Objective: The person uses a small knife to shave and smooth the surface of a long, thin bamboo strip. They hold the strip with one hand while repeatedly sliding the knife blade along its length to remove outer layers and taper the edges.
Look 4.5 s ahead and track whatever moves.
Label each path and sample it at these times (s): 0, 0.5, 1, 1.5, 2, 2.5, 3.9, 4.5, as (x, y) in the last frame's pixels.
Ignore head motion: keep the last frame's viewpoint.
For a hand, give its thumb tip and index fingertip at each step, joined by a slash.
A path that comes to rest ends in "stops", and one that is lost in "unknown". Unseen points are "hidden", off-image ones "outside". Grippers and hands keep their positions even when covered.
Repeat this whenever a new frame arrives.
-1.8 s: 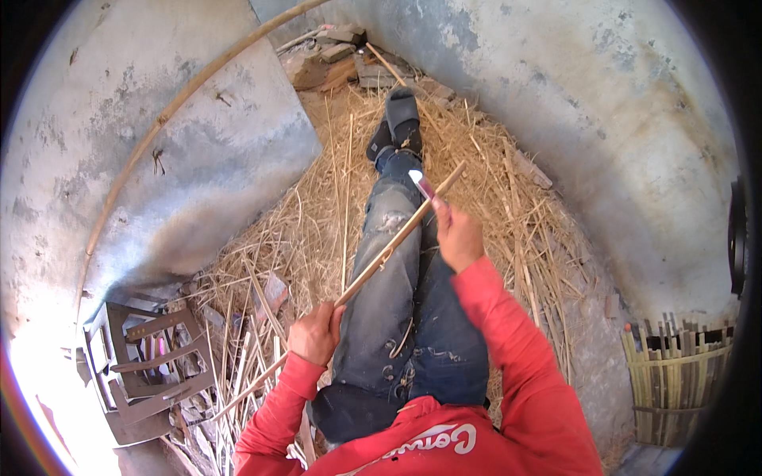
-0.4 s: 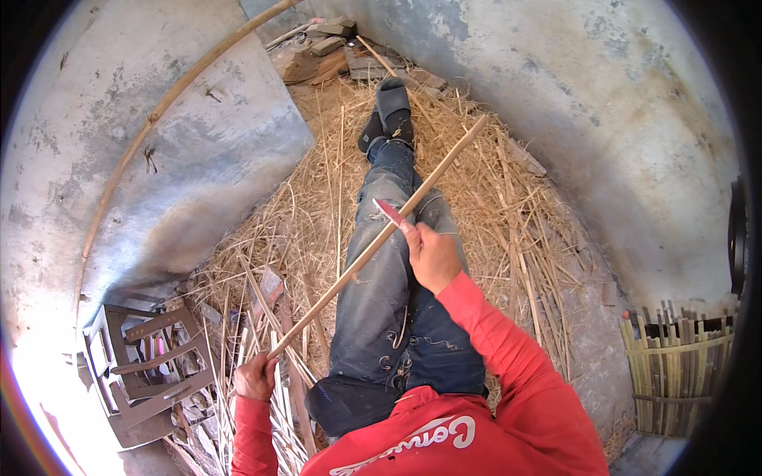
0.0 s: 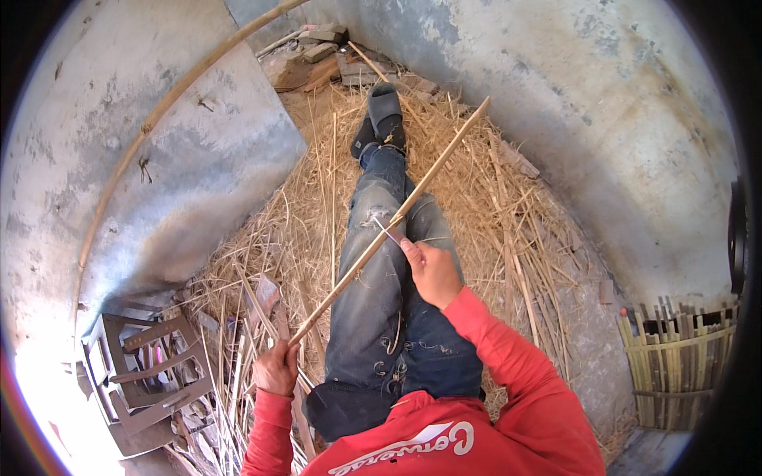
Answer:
long thin bamboo strip: (377, 243) (382, 230) (387, 233) (390, 231) (393, 227) (379, 242) (377, 243) (383, 238)
small knife with pink handle: (395, 240) (375, 245) (381, 246) (409, 214) (383, 246) (483, 155) (456, 175) (441, 187)
left hand: (295, 347)/(288, 353) (311, 329)/(303, 334) (326, 310)/(317, 318) (345, 295)/(333, 305) (335, 302)/(327, 302) (271, 340)/(267, 334) (271, 347)/(269, 338) (278, 332)/(276, 321)
right hand: (407, 242)/(417, 260) (388, 241)/(401, 254) (397, 240)/(408, 252) (410, 226)/(420, 247) (391, 251)/(405, 266) (477, 162)/(477, 176) (457, 179)/(461, 197) (450, 191)/(452, 207)

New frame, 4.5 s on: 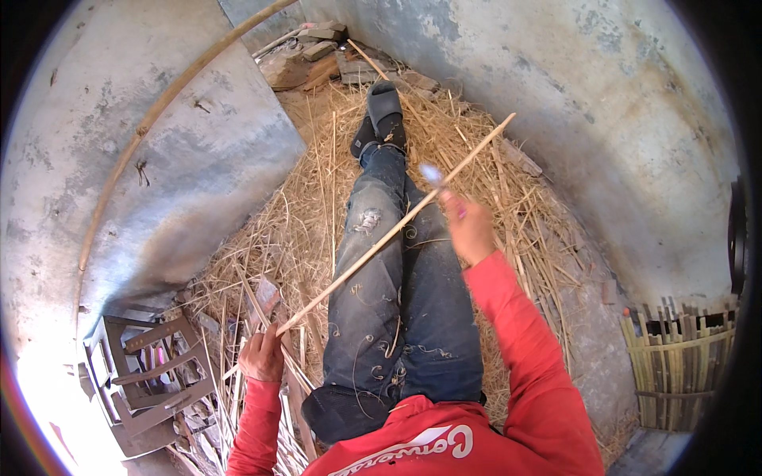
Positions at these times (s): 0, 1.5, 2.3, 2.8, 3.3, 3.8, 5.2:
long thin bamboo strip: (383, 240) (388, 238) (412, 264) (389, 244) (390, 246) (386, 242) (391, 239)
small knife with pink handle: (442, 188) (417, 216) (453, 193) (500, 154) (494, 150) (477, 153) (502, 144)
left hand: (278, 336)/(276, 324) (295, 331)/(292, 320) (328, 322)/(329, 311) (277, 337)/(275, 326) (277, 332)/(278, 324) (281, 329)/(280, 321) (283, 325)/(278, 322)
right hand: (451, 192)/(453, 209) (421, 230)/(428, 248) (459, 204)/(457, 219) (504, 161)/(499, 181) (493, 161)/(488, 175) (487, 161)/(484, 171) (492, 154)/(487, 164)

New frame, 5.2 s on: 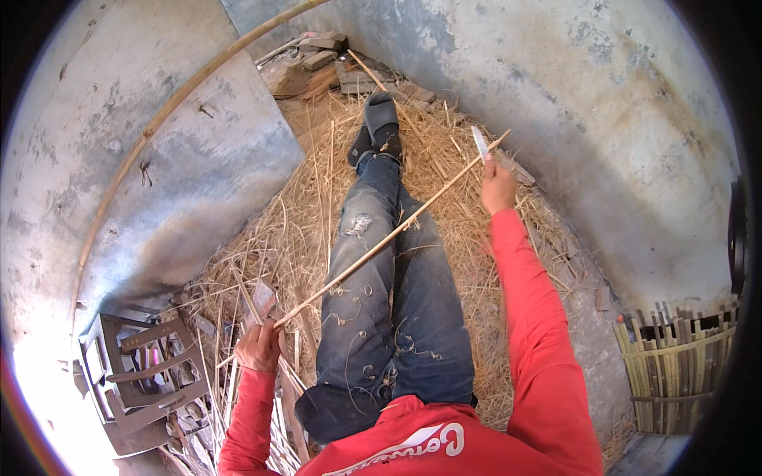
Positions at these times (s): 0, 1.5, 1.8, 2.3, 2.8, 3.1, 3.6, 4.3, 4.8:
long thin bamboo strip: (379, 246) (384, 238) (384, 233) (386, 234) (388, 230) (387, 232) (380, 247) stops
small knife with pink handle: (485, 154) (437, 172) (427, 184) (410, 206) (433, 200) (469, 178) (477, 181) (446, 176) (377, 226)
left hand: (275, 329)/(270, 326) (311, 312)/(307, 305) (322, 302)/(317, 295) (332, 296)/(324, 285) (330, 297)/(323, 287) (322, 304)/(315, 292) (289, 337)/(286, 324) (277, 344)/(280, 332) (284, 348)/(285, 336)
right hand: (474, 163)/(471, 173) (429, 189)/(427, 201) (382, 241)/(386, 248) (412, 215)/(411, 228) (416, 207)/(427, 213) (450, 192)/(454, 198) (475, 192)/(476, 198) (450, 185)/(447, 163) (395, 248)/(387, 225)

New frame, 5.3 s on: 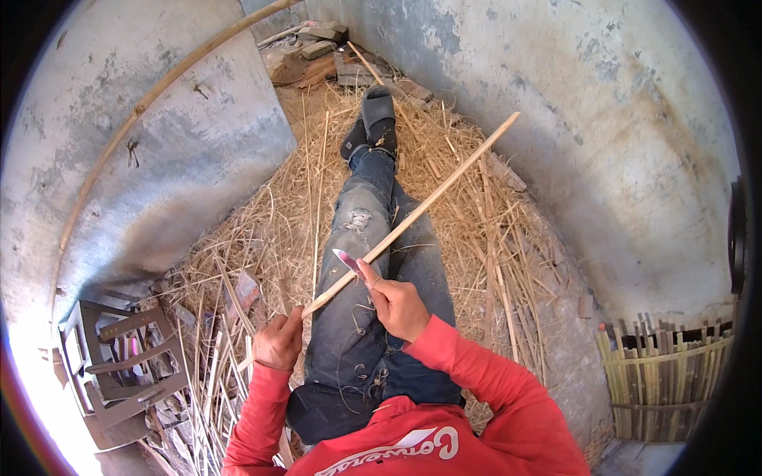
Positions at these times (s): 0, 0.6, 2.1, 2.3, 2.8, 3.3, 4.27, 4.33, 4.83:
long thin bamboo strip: (388, 239) (391, 230) (344, 266) (360, 255) (389, 232) (384, 243) (389, 239) (391, 236) (374, 240)
small knife with pink handle: (358, 270) (356, 253) (469, 158) (444, 180) (365, 250) (406, 211) (363, 256) (360, 258) (406, 208)
left hand: (298, 322)/(300, 309) (319, 308)/(318, 296) (231, 359)/(233, 347) (238, 354)/(240, 344) (305, 312)/(305, 300) (283, 327)/(280, 326) (290, 314)/(278, 330) (304, 307)/(289, 323) (281, 330)/(281, 346)
right hand: (378, 278)/(369, 256) (378, 267)/(371, 244) (472, 167)/(474, 145) (447, 194)/(447, 168) (372, 267)/(366, 236) (413, 231)/(409, 203) (376, 274)/(371, 247) (372, 276)/(369, 248) (417, 225)/(416, 200)

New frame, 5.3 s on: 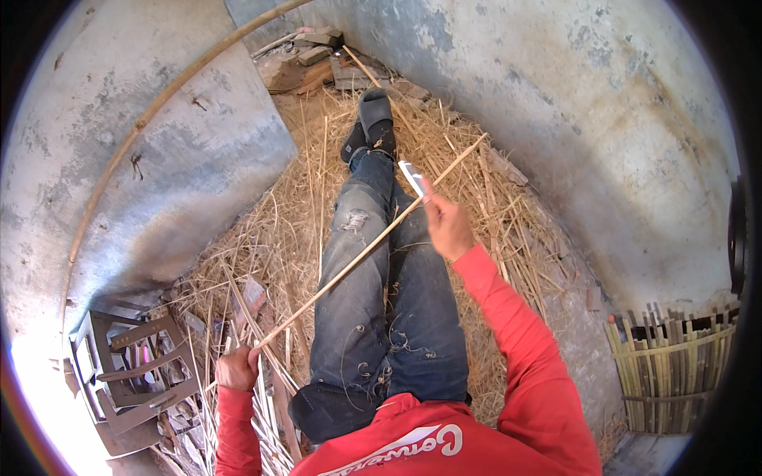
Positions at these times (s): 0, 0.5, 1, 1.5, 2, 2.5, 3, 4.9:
long thin bamboo strip: (362, 255) (382, 232) (370, 241) (359, 255) (375, 241) (373, 240) (382, 231) (387, 235)
small knife with pink handle: (419, 189) (347, 257) (425, 189) (431, 194) (343, 268) (391, 208) (354, 263) (373, 247)
left hand: (259, 347)/(248, 360) (319, 303)/(311, 317) (281, 332)/(283, 347) (250, 349)/(250, 357) (288, 321)/(287, 329) (305, 315)/(306, 324) (320, 303)/(315, 321) (330, 318)/(315, 333)
right hand: (428, 201)/(424, 177) (360, 280)/(350, 253) (430, 205)/(428, 186) (436, 204)/(437, 182) (361, 286)/(349, 257) (403, 231)/(397, 209) (374, 279)/(362, 260) (387, 270)/(380, 251)

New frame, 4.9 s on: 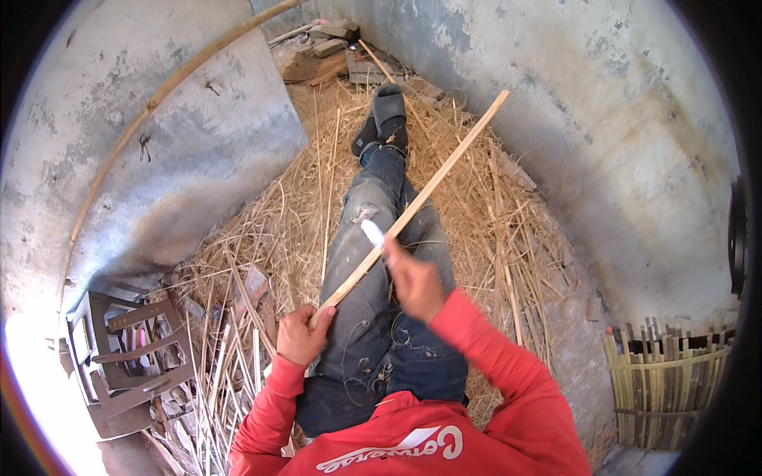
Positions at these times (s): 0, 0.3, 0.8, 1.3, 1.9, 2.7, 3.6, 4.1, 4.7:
long thin bamboo strip: (394, 231) (393, 224) (424, 187) (392, 157) (384, 164) (423, 162) (410, 154) (415, 165) (404, 194)
small knife with pink handle: (380, 242) (368, 265) (417, 209) (350, 284) (359, 216) (428, 170) (403, 227) (391, 220) (472, 150)
left hand: (332, 311)/(315, 325) (326, 309)/(313, 322) (339, 301)/(331, 303) (330, 278)/(324, 283) (323, 282)/(324, 281) (348, 277)/(348, 278) (337, 277)/(337, 275) (339, 289)/(349, 295) (312, 315)/(311, 311)
right hand: (392, 266)/(387, 247) (388, 277)/(385, 250) (390, 236)/(402, 230) (354, 293)/(365, 287) (377, 207)/(389, 216) (432, 188)/(425, 205) (405, 249)/(405, 247) (399, 237)/(413, 234) (469, 154)/(471, 171)

